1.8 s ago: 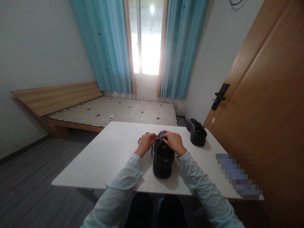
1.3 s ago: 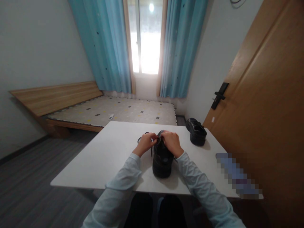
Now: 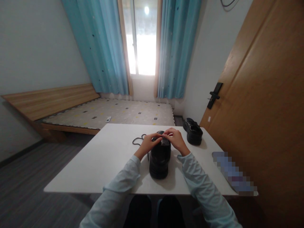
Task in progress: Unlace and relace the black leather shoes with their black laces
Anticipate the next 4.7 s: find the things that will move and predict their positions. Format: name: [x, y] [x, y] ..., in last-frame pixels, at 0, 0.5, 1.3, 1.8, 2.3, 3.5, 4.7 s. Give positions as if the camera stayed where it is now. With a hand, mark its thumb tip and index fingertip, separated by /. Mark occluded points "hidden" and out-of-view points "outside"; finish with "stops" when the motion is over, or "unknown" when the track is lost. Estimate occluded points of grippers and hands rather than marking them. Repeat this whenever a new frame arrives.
black shoelace: [158, 137] [156, 139] [158, 138] [158, 138] [159, 138] [166, 139] [160, 139]
left hand: [162, 138]/[163, 137] [163, 139]/[164, 140] [166, 139]/[168, 141] [167, 138]/[168, 140] [166, 138]/[169, 138] [160, 147]/[164, 138] [148, 139]/[149, 140]
right hand: [162, 134]/[163, 135] [169, 138]/[168, 136] [172, 140]/[170, 138] [172, 139]/[170, 139] [171, 141]/[170, 141] [180, 137]/[182, 137] [189, 119]/[190, 122]

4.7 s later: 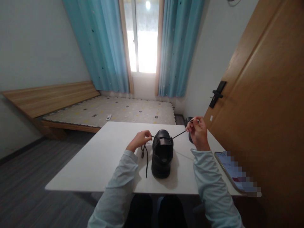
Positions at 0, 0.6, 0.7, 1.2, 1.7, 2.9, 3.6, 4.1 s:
black shoelace: [163, 138] [164, 138] [163, 138] [162, 136] [163, 134] stops
left hand: [151, 138]/[152, 138] [153, 128]/[154, 124] [158, 132]/[160, 127] [162, 137]/[162, 135] [159, 136]/[158, 135] [162, 136]/[161, 135] [153, 126]/[153, 126] [163, 134]/[161, 134]
right hand: [195, 118]/[195, 121] [187, 121]/[188, 119] [178, 125]/[178, 119] [163, 135]/[162, 136] [170, 129]/[171, 130] [164, 134]/[162, 133] [165, 131]/[163, 131] [162, 132]/[161, 134]

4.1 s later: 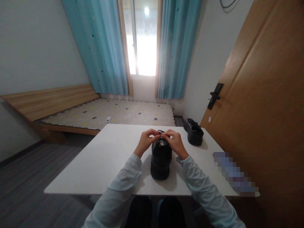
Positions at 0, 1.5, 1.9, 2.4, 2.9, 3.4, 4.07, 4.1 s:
black shoelace: [161, 134] [164, 112] [169, 103] [168, 105] [149, 125] [149, 139] [153, 140] [153, 140]
left hand: [161, 136]/[159, 136] [161, 77]/[160, 79] [179, 64]/[178, 64] [174, 68]/[174, 67] [142, 97]/[140, 93] [153, 130]/[153, 129] [155, 141]/[156, 141] [156, 141]/[156, 141]
right hand: [161, 134]/[159, 136] [158, 143]/[166, 130] [158, 143]/[167, 131] [158, 143]/[168, 130] [169, 131]/[172, 126] [158, 140]/[160, 139] [160, 143]/[159, 141] [160, 143]/[158, 141]

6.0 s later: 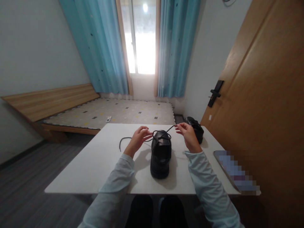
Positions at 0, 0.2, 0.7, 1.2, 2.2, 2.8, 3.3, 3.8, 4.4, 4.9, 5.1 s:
left hand: [148, 131]/[148, 129] [154, 134]/[152, 130] [157, 136]/[157, 134] [162, 141]/[163, 136] [159, 141]/[163, 137] [164, 146]/[172, 140] [164, 143]/[169, 143] [163, 142]/[169, 143] [164, 141]/[166, 141] stops
right hand: [177, 125]/[177, 127] [182, 122]/[183, 124] [189, 118]/[189, 120] [191, 117]/[190, 120] [196, 116]/[195, 119] [180, 128]/[180, 127] [175, 137]/[174, 138] [173, 141]/[172, 141] [170, 141]/[170, 141] stops

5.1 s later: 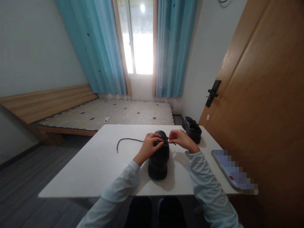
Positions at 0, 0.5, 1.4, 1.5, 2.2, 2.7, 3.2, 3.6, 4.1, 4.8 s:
black shoelace: [159, 139] [160, 139] [156, 136] [155, 136] [151, 138] [149, 139] [151, 140] stops
left hand: [162, 143]/[164, 142] [163, 144]/[163, 143] [151, 131]/[151, 132] [148, 129]/[149, 132] [149, 130]/[150, 128] [152, 134]/[151, 134] [151, 140]/[152, 142] [152, 142]/[153, 143] [152, 142]/[153, 143] [153, 138]/[153, 139]
right hand: [168, 142]/[170, 140] [167, 143]/[169, 140] [166, 136]/[168, 138] [166, 136]/[168, 138] [163, 136]/[163, 138] [153, 143]/[156, 142] [155, 144]/[157, 144] [155, 146]/[156, 144] [156, 145]/[156, 144] [156, 143]/[157, 144]

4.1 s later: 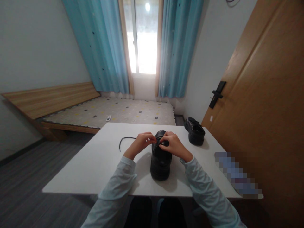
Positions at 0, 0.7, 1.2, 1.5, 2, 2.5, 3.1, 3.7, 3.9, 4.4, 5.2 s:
black shoelace: [155, 141] [156, 140] [157, 139] [155, 140] [155, 140] [155, 139] [151, 137] [153, 140] [159, 132] [163, 134] [172, 137]
left hand: [156, 142]/[157, 143] [157, 138]/[157, 138] [157, 137]/[156, 139] [148, 135]/[148, 134] [150, 138]/[150, 141] [152, 138]/[152, 136] [138, 130]/[132, 127] [144, 128]/[145, 122] [155, 134]/[159, 131] [155, 135]/[161, 135] [167, 136]/[171, 135]
right hand: [160, 145]/[160, 144] [160, 143]/[161, 144] [165, 146]/[168, 148] [166, 151]/[169, 152] [168, 157]/[169, 157] [165, 143]/[167, 144] [169, 136]/[167, 137] [168, 135]/[165, 137] [167, 134]/[163, 128] [170, 132]/[169, 132] [176, 131]/[178, 131]

